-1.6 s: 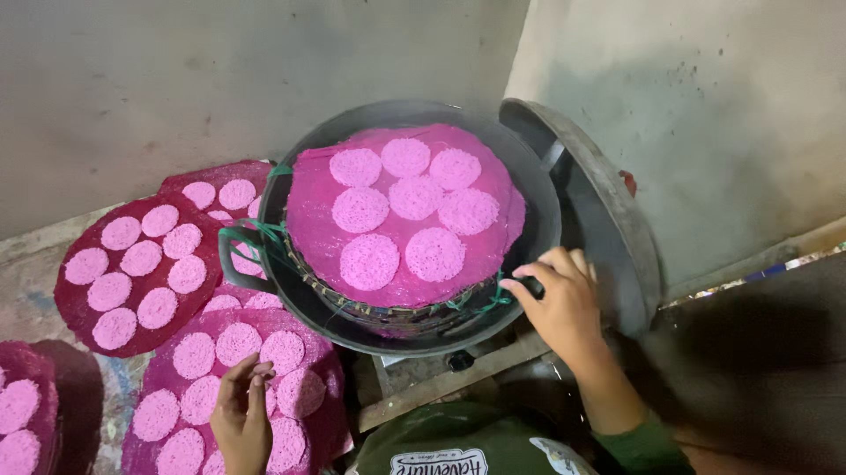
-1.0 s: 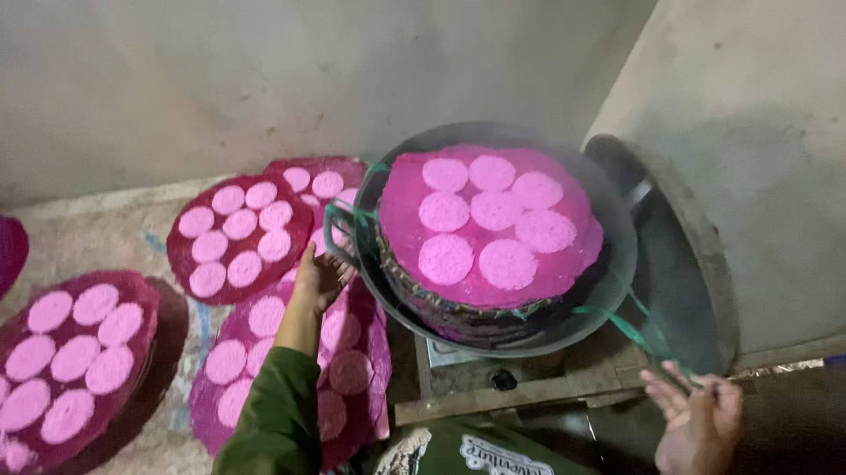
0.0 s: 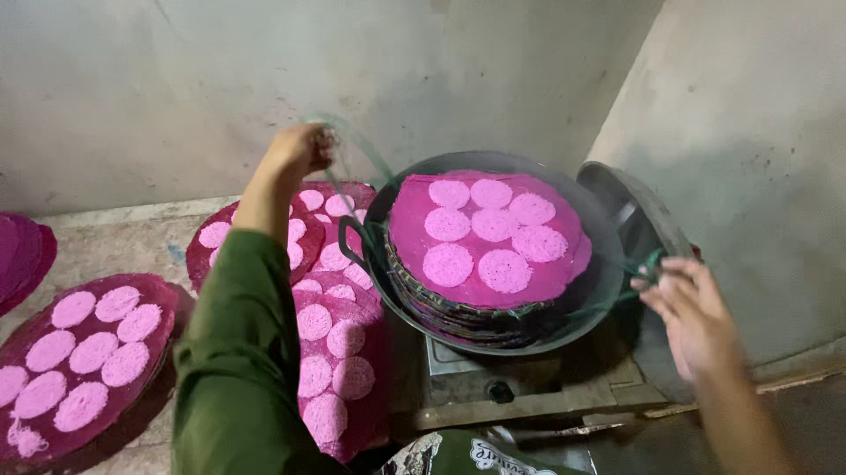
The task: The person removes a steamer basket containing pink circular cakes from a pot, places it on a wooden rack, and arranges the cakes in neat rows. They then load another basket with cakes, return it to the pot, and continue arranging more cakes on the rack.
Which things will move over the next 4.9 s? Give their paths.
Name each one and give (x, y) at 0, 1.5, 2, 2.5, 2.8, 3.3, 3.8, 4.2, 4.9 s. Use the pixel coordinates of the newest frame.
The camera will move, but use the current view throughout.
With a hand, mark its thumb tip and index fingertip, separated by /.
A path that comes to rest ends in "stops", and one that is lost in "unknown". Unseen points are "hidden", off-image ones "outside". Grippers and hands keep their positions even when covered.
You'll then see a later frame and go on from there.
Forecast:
woven bamboo tray with green rope handles: (478, 297) (430, 282) outside outside outside outside outside hidden hidden
magenta sheet with eight pink cakes: (486, 235) (356, 118) outside outside outside outside outside outside outside
right hand: (662, 284)/(660, 268) outside (27, 178)/(42, 172) outside outside outside outside outside outside

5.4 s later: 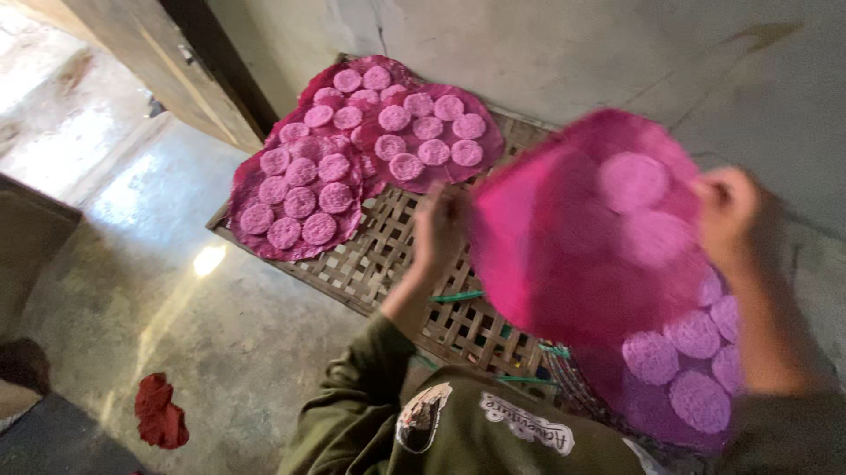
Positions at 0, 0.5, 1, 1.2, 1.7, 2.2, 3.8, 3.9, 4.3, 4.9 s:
magenta sheet with eight pink cakes: (588, 227) (397, 170) stops
magenta sheet with eight pink cakes: (681, 363) (681, 363) (681, 363) (678, 362) (675, 323) (382, 232) (373, 248) stops
small purple plastic cup: hidden hidden hidden hidden hidden hidden (634, 387) (669, 430) (664, 432) hidden
small yellow plastic cup: hidden hidden hidden hidden hidden hidden (733, 318) (733, 318) (770, 356) outside
left hand: (459, 200)/(463, 201) (351, 247)/(353, 242) (540, 300)/(535, 281) (549, 300)/(544, 281) (555, 272)/(548, 254) (297, 220)/(283, 211) (633, 403)/(643, 367) (659, 451)/(685, 402) (622, 416)/(621, 350) (533, 308)/(525, 291)
right hand: (696, 187)/(700, 196) (583, 227)/(587, 200) (766, 400)/(779, 406) (760, 385)/(776, 390) (780, 306)/(785, 315) (492, 208)/(494, 191) outside (811, 385)/outside (726, 359)/(755, 331) (746, 473)/(800, 467)

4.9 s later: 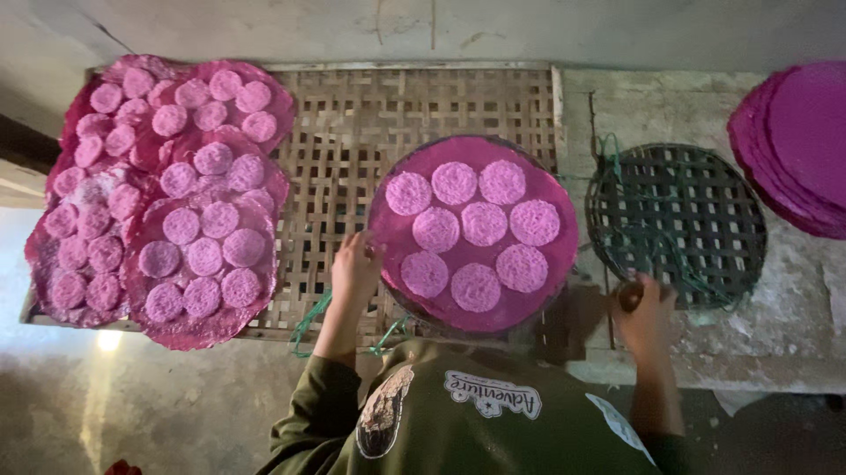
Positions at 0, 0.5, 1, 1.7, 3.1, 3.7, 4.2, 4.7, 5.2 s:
magenta sheet with nine pink cakes: (475, 231) (474, 229) (479, 213) (292, 111) stops
small yellow plastic cup: (629, 297) hidden hidden hidden hidden (590, 310) (590, 310) hidden hidden
small blue plastic cup: hidden hidden hidden hidden (552, 227) (413, 164) hidden hidden hidden
left hand: (382, 246)/(371, 234) (389, 242)/(368, 233) (393, 217)/(394, 200) (208, 180)/(180, 176) (366, 264)/(354, 243) (314, 274)/(300, 255) (333, 285)/(328, 264) (390, 266)/(384, 236) (376, 207)/(368, 187)
right hand: (604, 298)/(639, 274) (568, 199)/(580, 190) (557, 158)/(561, 156) (442, 44)/(443, 25) (598, 243)/(643, 227) (408, 178)/(403, 144) (438, 326)/(428, 285) (597, 322)/(651, 289) (563, 211)/(574, 206)

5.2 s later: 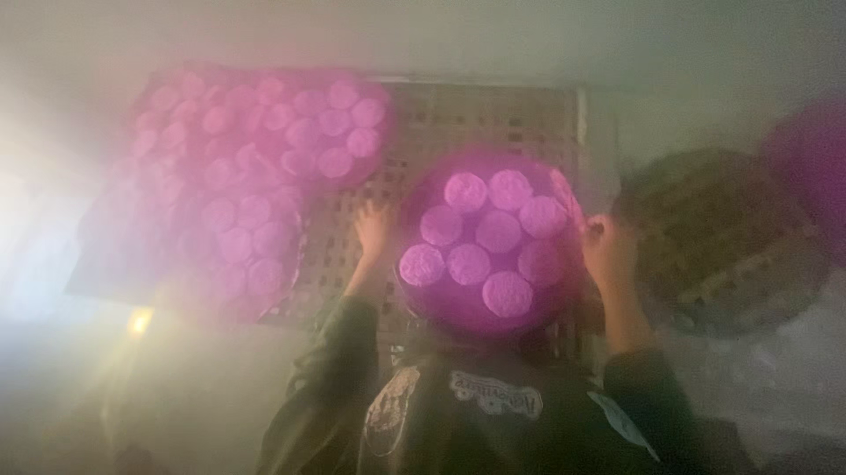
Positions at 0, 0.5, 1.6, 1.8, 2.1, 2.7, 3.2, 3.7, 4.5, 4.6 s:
magenta sheet with nine pink cakes: (489, 244) (489, 235) (305, 172) stops
round woven bamboo tray: hidden hidden (480, 239) (480, 239) (494, 254) (731, 205) (720, 229) stops
small indigo plastic cup: hidden hidden hidden hidden hidden (572, 264) (570, 261) (442, 166) (640, 334) (646, 344)
left hand: (397, 212)/(391, 193) (414, 193)/(410, 175) (211, 209)/(182, 205) (327, 250)/(332, 237) (408, 274)/(409, 262) (420, 256)/(415, 226) (418, 287)/(406, 262) (364, 288)/(357, 261) (401, 281)/(400, 258) (406, 281)/(404, 259)
right hand: (583, 226)/(594, 222) (580, 214)/(587, 212) (435, 122)/(440, 97) (546, 198)/(561, 181) (592, 261)/(609, 257) (804, 285)/(828, 287) (558, 272)/(586, 234) (438, 178)/(443, 145) (612, 345)/(654, 308) (619, 351)/(661, 318)

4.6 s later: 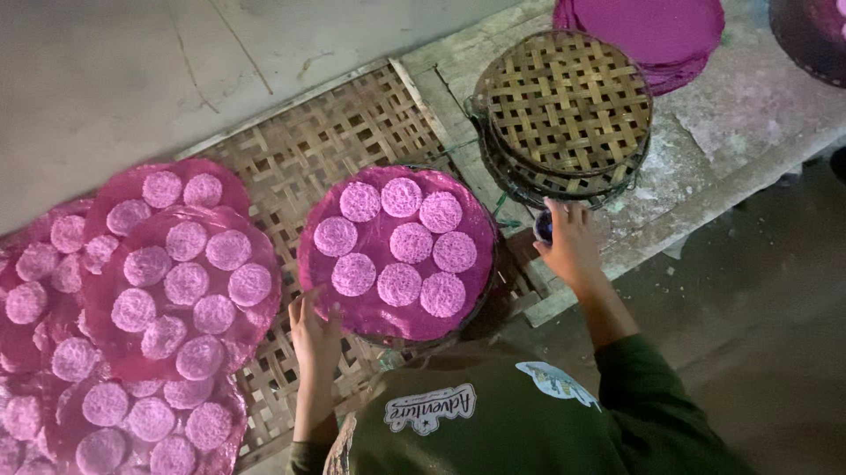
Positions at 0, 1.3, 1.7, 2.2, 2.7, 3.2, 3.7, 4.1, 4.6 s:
magenta sheet with nine pink cakes: (398, 253) (388, 226) (319, 260) (212, 353) stops
round woven bamboo tray: hidden hidden hidden (400, 229) (404, 225) (554, 75) (547, 76) stops
small indigo plastic cup: (545, 227) (591, 214) (591, 214) (591, 214) (591, 214) (591, 214) (591, 214) (591, 214) hidden
small orange plastic cup: hidden hidden hidden hidden hidden (414, 173) (433, 167) (430, 316) (598, 221)
small pale green plastic cup: hidden hidden hidden hidden hidden (435, 304) (437, 305) (496, 272) (581, 222)
left hand: (335, 305)/(320, 288) (306, 259)/(288, 248) (212, 295)/(199, 283) (243, 375)/(223, 361) (327, 281)/(320, 271) (341, 265)/(305, 237) (440, 317)/(429, 281) (400, 311)/(387, 294) (348, 304)/(329, 291)
right hand: (532, 244)/(543, 201) (444, 167)/(445, 167) (350, 174)/(351, 172) (427, 176)/(440, 155) (492, 163)/(503, 165) (533, 132)/(542, 137) (422, 176)/(422, 142) (435, 324)/(411, 300) (570, 232)/(594, 189)

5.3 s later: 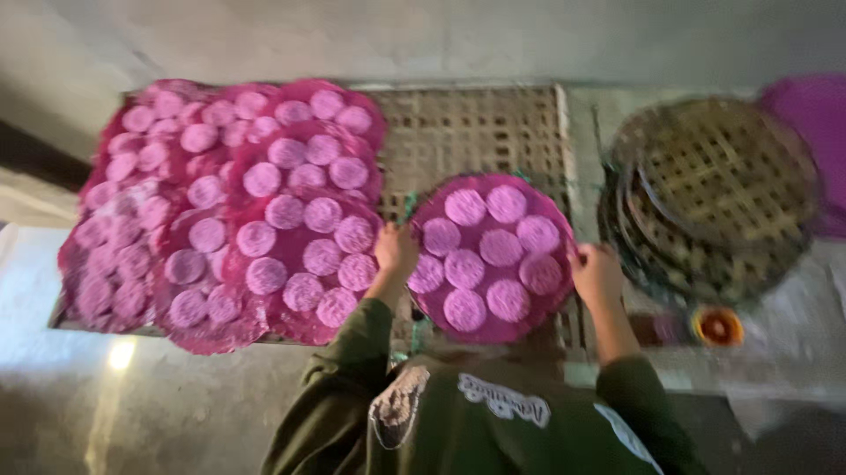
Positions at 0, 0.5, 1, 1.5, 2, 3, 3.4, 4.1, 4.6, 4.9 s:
woven bamboo tray with green rope handles: hidden hidden (467, 260) (467, 260) (479, 276) outside outside outside stops
magenta sheet with nine pink cakes: (486, 257) (484, 247) (429, 141) (370, 159) (370, 159) hidden hidden hidden hidden hidden
left hand: (414, 238)/(408, 227) (424, 212)/(416, 208) (331, 113)/(332, 108) (385, 275)/(382, 260) (414, 294)/(395, 271) (595, 354)/(620, 391) outside (704, 207)/(684, 184) outside outside
right hand: (568, 248)/(581, 246) (563, 229)/(568, 226) (505, 75)/(515, 78) (559, 278)/(588, 272) (552, 307)/(559, 333) outside outside outside outside outside

